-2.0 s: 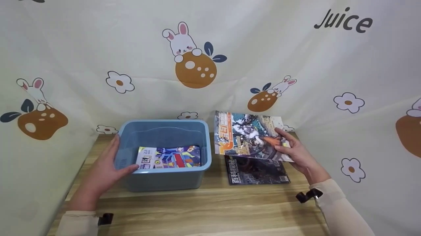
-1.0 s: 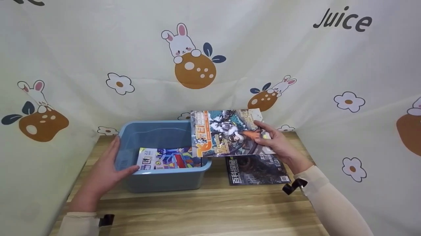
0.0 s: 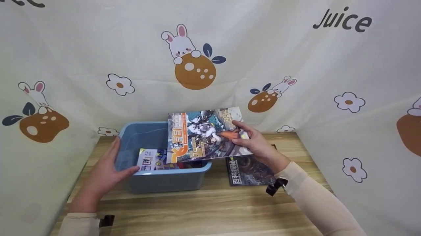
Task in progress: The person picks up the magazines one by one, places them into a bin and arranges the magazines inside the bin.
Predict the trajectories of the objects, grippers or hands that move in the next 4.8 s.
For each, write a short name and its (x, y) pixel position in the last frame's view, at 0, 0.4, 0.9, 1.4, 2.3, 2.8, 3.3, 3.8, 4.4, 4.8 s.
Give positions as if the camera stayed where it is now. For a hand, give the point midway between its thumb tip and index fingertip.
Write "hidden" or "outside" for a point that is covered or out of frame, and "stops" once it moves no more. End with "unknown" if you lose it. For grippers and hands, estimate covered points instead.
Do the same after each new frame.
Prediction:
colorful comic magazine with orange title: (207, 135) (199, 136) (189, 138) (181, 138) (168, 139) (164, 140) (162, 141) (164, 144) (165, 145) (168, 147)
right hand: (229, 133) (222, 133) (211, 135) (203, 135) (189, 137) (185, 138) (183, 139) stops

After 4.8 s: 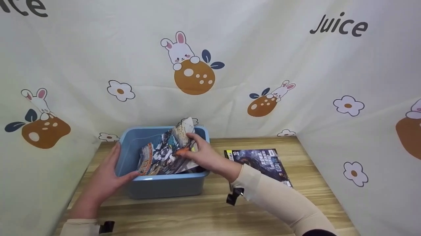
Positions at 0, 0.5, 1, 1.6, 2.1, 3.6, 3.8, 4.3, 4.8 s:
right hand: (180, 144) (179, 141) (181, 138) (212, 143) (247, 155) (269, 169) stops

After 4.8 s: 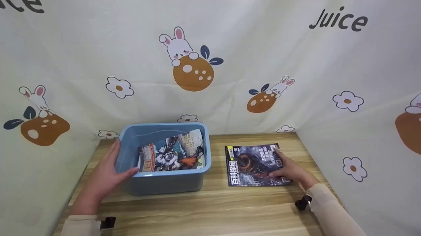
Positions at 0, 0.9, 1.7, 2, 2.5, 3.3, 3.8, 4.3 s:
dark science magazine with white title: (256, 165) (256, 155) (254, 151) (254, 149) (254, 146) (252, 144) (250, 140) (247, 137)
right hand: (270, 164) (271, 155) (270, 150) (270, 149) (271, 147) (270, 143) (269, 140) (268, 135)

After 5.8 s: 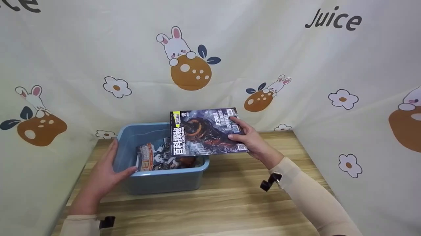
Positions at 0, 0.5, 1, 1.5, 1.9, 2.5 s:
dark science magazine with white title: (207, 132) (197, 132) (185, 134) (178, 137) (171, 138) (166, 143)
right hand: (227, 128) (217, 128) (206, 130) (196, 132) (189, 131) (183, 134)

